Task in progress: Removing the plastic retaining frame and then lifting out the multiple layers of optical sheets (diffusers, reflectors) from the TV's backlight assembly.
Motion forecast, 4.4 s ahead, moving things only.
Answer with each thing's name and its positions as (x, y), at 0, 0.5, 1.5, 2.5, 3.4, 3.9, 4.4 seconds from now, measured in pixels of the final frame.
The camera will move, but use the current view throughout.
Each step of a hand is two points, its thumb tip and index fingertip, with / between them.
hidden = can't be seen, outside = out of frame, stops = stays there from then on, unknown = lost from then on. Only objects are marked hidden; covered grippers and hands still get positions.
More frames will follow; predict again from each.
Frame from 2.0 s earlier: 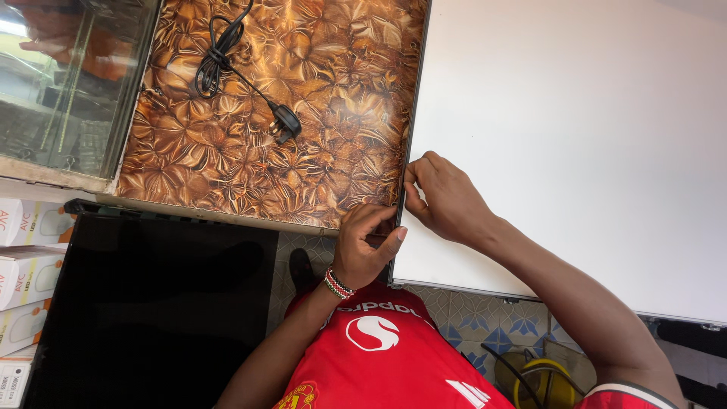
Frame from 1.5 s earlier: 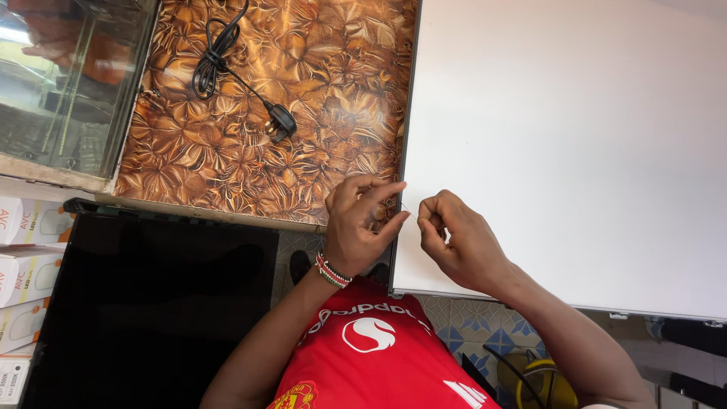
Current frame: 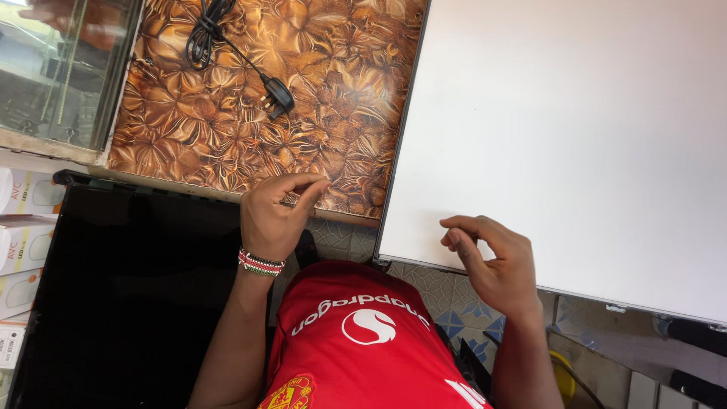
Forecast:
left hand: (330, 186)/(328, 191) (315, 160)/(321, 139) (387, 198)/(398, 183) (386, 194)/(396, 179) (378, 197)/(383, 182) (384, 196)/(391, 186) (394, 211)/(406, 180)
right hand: (454, 237)/(444, 231) (422, 215)/(415, 203) (409, 193)/(394, 189) (409, 197)/(410, 199) (394, 197)/(400, 197) (400, 213)/(403, 211) (414, 201)/(407, 206)

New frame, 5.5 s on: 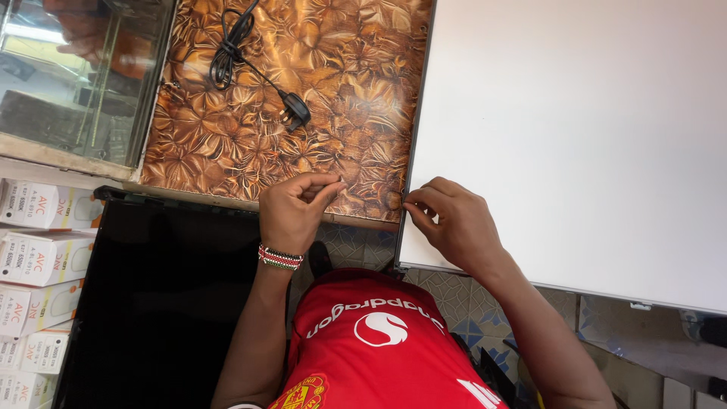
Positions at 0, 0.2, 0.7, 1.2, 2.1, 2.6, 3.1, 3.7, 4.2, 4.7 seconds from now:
left hand: (340, 190)/(338, 182) (323, 186)/(314, 192) (283, 139)/(284, 140) (408, 224)/(410, 219) (325, 185)/(302, 200) (405, 295)/(397, 240) (403, 277)/(392, 213) (409, 228)/(400, 227) (396, 243)/(391, 247) (324, 230)/(330, 254)
right hand: (409, 212)/(409, 208) (411, 209)/(414, 209) (424, 206)/(422, 214) (427, 208)/(425, 218) (412, 229)/(404, 221) (404, 228)/(409, 227) (438, 264)/(440, 265) (398, 353)/(423, 330) (408, 308)/(418, 304) (425, 241)/(421, 233)

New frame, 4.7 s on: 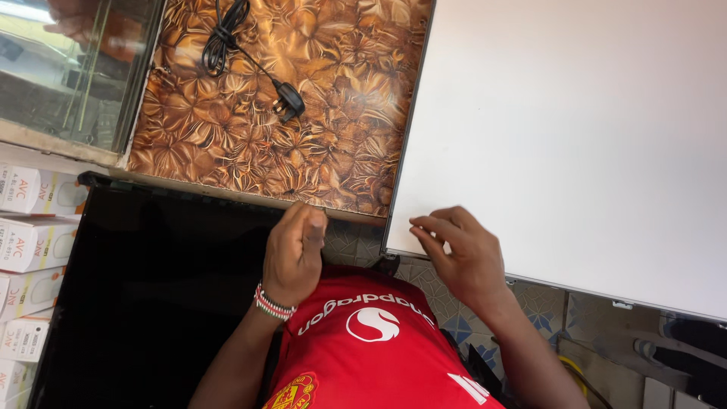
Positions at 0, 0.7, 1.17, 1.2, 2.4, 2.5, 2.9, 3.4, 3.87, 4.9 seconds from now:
left hand: (317, 221)/(322, 245) (393, 267)/(386, 219) (383, 223)/(392, 211) (387, 223)/(394, 212) (396, 218)/(390, 219) (394, 215)/(387, 222) (388, 214)/(377, 215) (389, 269)/(381, 227) (387, 256)/(390, 229) (384, 255)/(391, 225)
right hand: (418, 235)/(415, 227) (395, 240)/(400, 239) (384, 317)/(400, 315) (378, 322)/(401, 316) (393, 294)/(389, 275) (393, 295)/(390, 271) (451, 255)/(423, 280) (418, 257)/(417, 242) (400, 225)/(388, 218) (395, 220)/(397, 219)

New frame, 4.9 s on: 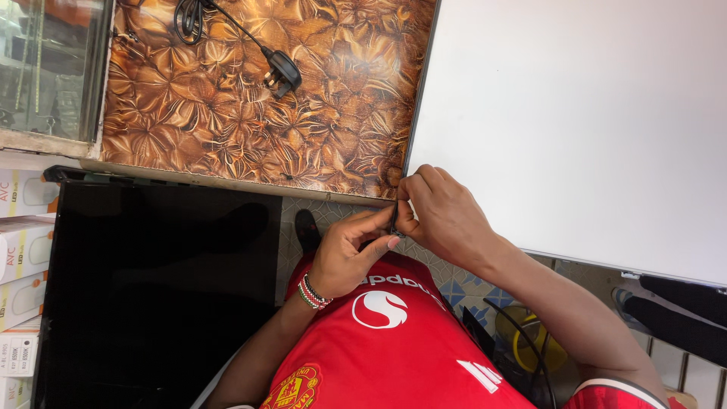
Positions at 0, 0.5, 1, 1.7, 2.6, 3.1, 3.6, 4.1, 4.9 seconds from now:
large white TV backlight assembly: (579, 127) (579, 127) (579, 127) (579, 127) (579, 127) (569, 134) (582, 132) (601, 107) (601, 107)
thin black adhesive strip: hidden (405, 220) (426, 222) (389, 252) hidden hidden hidden hidden hidden
left hand: (398, 242)/(403, 209) (394, 244)/(397, 209) (415, 231)/(419, 229) (383, 267)/(386, 265) (401, 240)/(395, 207) (411, 220)/(387, 245) (412, 262)/(393, 268) (407, 328)/(413, 318) (673, 368)/(660, 376)
right hand: (406, 203)/(408, 202) (416, 245)/(420, 242) (450, 235)/(446, 228) (410, 268)/(416, 237) (449, 284)/(460, 300) (421, 280)/(407, 273) (441, 274)/(437, 258) (468, 291)/(472, 315) (671, 388)/(665, 374)

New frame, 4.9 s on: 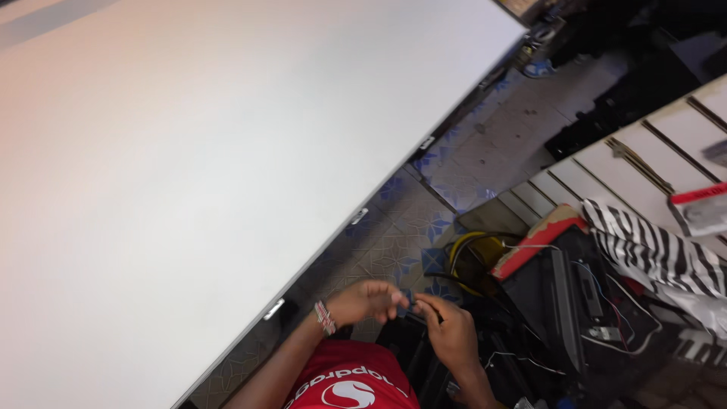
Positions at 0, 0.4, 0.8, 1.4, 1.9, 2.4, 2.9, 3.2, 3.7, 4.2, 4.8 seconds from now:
left hand: (401, 302)/(406, 313) (467, 197)/(456, 207) (597, 102)/(602, 110) (691, 96)/(679, 119) (680, 112)/(674, 122) (665, 124)/(660, 132) (710, 88)/(712, 92) (711, 88)/(702, 97) (687, 110)/(683, 112) (679, 125)/(676, 124) (689, 109)/(701, 103)
right hand: (424, 311)/(417, 302) (471, 278)/(466, 279) (552, 193)/(544, 193) (638, 133)/(632, 136) (639, 137)/(634, 144) (648, 133)/(630, 137) (648, 131)/(629, 135) (644, 132)/(623, 139) (652, 125)/(647, 143) (662, 109)/(646, 123) (654, 119)/(637, 129)

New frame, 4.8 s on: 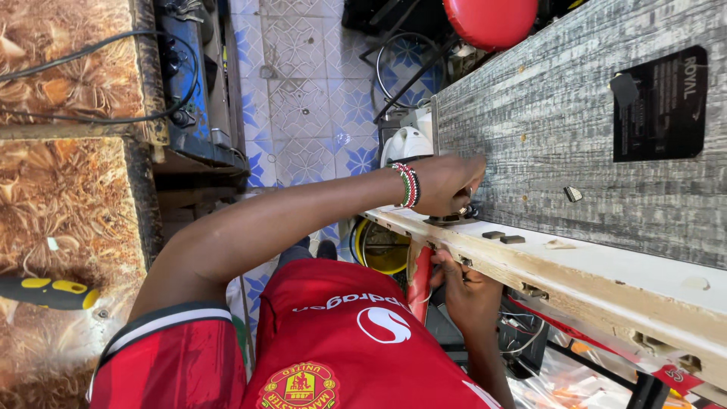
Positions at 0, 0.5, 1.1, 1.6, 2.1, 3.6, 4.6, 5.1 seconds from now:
left hand: (465, 207)/(474, 191) (466, 216)/(467, 198) (472, 202)/(470, 193) (434, 226)/(442, 230) outside outside outside outside
right hand: (436, 252)/(427, 274) (440, 249)/(430, 272) (445, 266)/(434, 273) (441, 268)/(431, 272) outside outside outside outside

